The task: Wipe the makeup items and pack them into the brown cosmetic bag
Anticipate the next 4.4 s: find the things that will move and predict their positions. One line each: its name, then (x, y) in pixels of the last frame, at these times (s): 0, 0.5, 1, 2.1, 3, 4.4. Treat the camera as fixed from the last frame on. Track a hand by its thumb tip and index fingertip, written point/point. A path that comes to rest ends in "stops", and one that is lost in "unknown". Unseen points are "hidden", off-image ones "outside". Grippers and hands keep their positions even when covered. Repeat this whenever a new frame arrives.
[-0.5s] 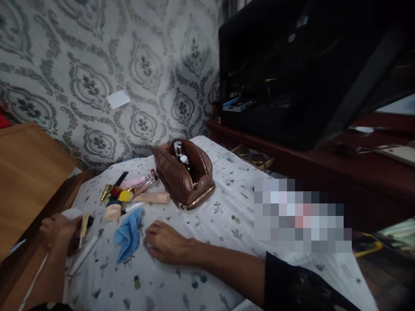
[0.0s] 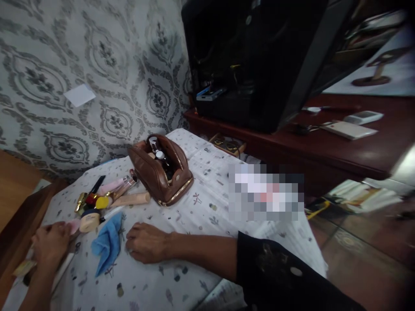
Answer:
round pink compact: (73, 225) (67, 229) (61, 234) (112, 236) (125, 231) (116, 218)
blue cloth: (108, 242) (108, 242) (108, 242) (110, 245) (119, 227) (110, 226)
right hand: (130, 255)/(133, 251) (132, 251)/(135, 249) (130, 250)/(128, 253) (131, 235)/(126, 217) (132, 241)/(129, 213) (129, 232)/(121, 227)

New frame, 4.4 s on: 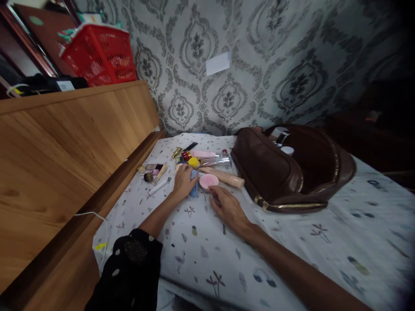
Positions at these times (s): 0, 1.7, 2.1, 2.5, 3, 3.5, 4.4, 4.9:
blue cloth: (194, 182) (195, 181) (198, 189) (202, 200) (208, 198) (201, 205) (220, 204) (226, 203)
small jar with yellow lid: (194, 162) (189, 196) (197, 206) (214, 204) (215, 204) (213, 205) (226, 205) (230, 206)
right hand: (213, 199)/(207, 190) (208, 201)/(204, 195) (196, 217)/(194, 198) (209, 213)/(209, 197) (211, 212)/(215, 198) (213, 215)/(213, 194) (224, 217)/(228, 204) (228, 211)/(227, 202)

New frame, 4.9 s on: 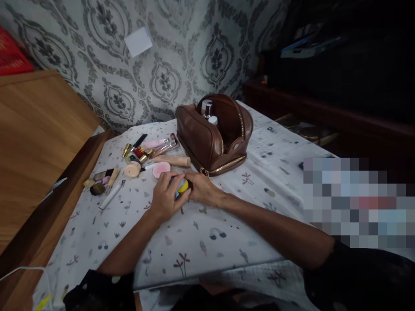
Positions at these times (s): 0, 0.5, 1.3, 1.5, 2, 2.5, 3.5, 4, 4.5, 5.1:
blue cloth: (177, 185) (176, 185) (174, 184) (173, 183) (170, 181) (170, 181) (180, 180) (173, 193) (172, 204) (172, 199)
small jar with yellow lid: (184, 186) (181, 180) (181, 183) (180, 182) (180, 180) (180, 180) (186, 181) (181, 176) (180, 178) (180, 181)
left hand: (187, 188)/(186, 175) (183, 186)/(187, 184) (182, 185)/(181, 175) (184, 185)/(180, 176) (178, 181)/(174, 170) (181, 182)/(178, 175) (180, 182)/(185, 170) (170, 171)/(176, 168) (175, 174)/(176, 177) (176, 176)/(176, 177)
right hand: (180, 192)/(178, 184) (180, 193)/(180, 186) (178, 192)/(179, 183) (179, 193)/(178, 183) (176, 193)/(170, 181) (175, 196)/(174, 174) (179, 192)/(176, 176) (176, 190)/(175, 171) (174, 193)/(173, 171) (175, 193)/(175, 174)

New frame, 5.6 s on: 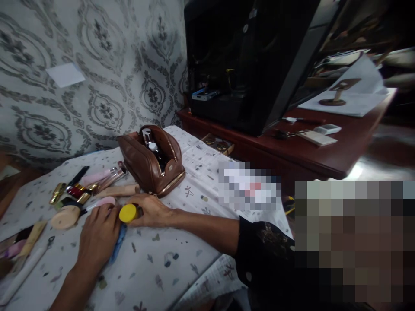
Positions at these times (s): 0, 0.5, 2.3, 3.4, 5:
small jar with yellow lid: (128, 213) (129, 216) (124, 223) (148, 151) hidden
left hand: (118, 216)/(121, 209) (119, 189)/(123, 178) (162, 169)/(163, 167) (152, 153)/(156, 151) (145, 173)/(145, 170)
right hand: (125, 227)/(120, 206) (128, 228)/(123, 212) (125, 234)/(122, 214) (144, 159)/(146, 148) (158, 168)/(153, 171)

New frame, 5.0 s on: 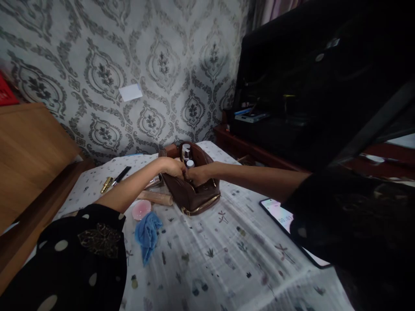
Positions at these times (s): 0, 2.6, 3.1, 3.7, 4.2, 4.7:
left hand: (184, 188)/(183, 185) (192, 177)/(198, 171) (190, 179)/(195, 175) (192, 180)/(191, 169) (194, 162)/(199, 156) (192, 163)/(195, 158)
right hand: (194, 185)/(188, 186) (202, 178)/(197, 171) (201, 178)/(197, 171) (204, 175)/(201, 169) (204, 174)/(201, 169) (204, 175)/(198, 165)

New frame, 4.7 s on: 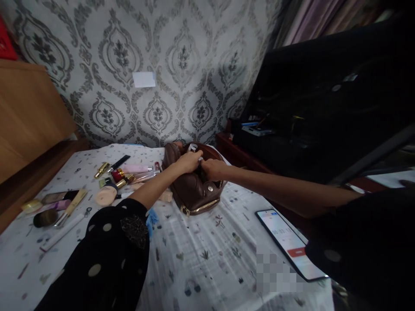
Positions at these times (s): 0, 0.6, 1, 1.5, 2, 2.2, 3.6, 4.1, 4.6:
left hand: (197, 162)/(201, 158) (190, 177)/(193, 174) (191, 176)/(195, 174) unknown
right hand: (208, 177)/(202, 166) (212, 177)/(203, 168) (209, 175)/(202, 168) (208, 175)/(202, 171) (213, 182)/(208, 184) (190, 221)/(184, 223) unknown

